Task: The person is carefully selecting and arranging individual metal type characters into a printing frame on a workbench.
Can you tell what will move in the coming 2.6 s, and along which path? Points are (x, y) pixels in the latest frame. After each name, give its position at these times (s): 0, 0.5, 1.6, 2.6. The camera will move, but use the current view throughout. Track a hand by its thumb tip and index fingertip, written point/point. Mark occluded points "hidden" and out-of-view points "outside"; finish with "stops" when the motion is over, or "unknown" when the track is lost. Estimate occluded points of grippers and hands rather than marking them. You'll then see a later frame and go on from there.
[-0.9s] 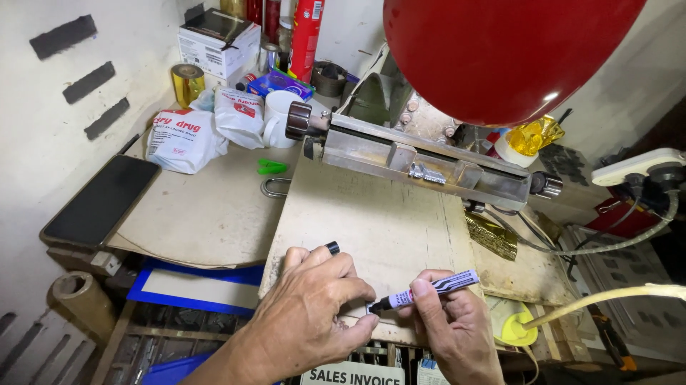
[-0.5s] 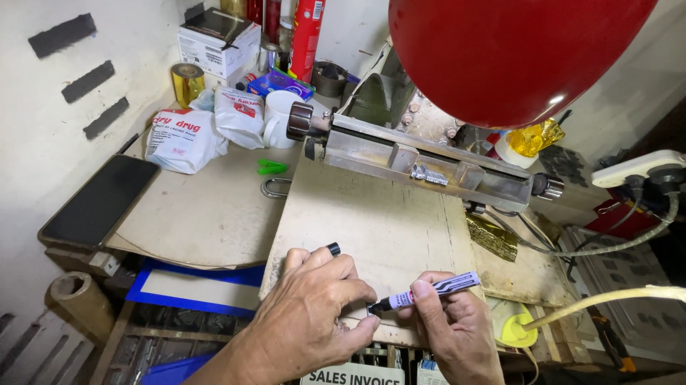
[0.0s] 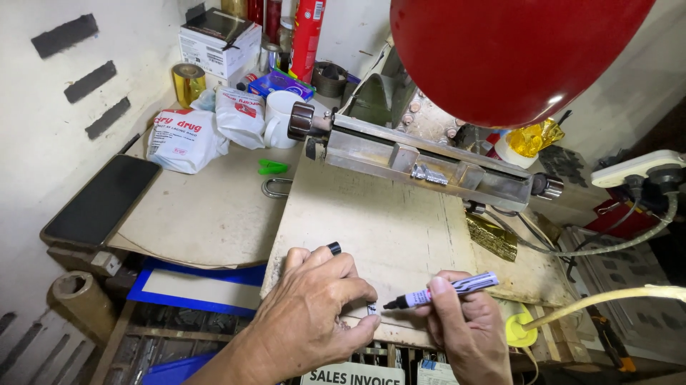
lavender marker pen: (443, 291) (432, 293) (417, 264) (418, 272)
black marker cap: (332, 249) (332, 250) (322, 242) (348, 275)
left hand: (380, 320)/(372, 305) (379, 320)/(372, 306) (322, 264)/(324, 232) (341, 286)/(350, 263)
right hand: (433, 284)/(420, 310) (423, 286)/(410, 304) (424, 264)/(404, 275) (414, 274)/(403, 272)

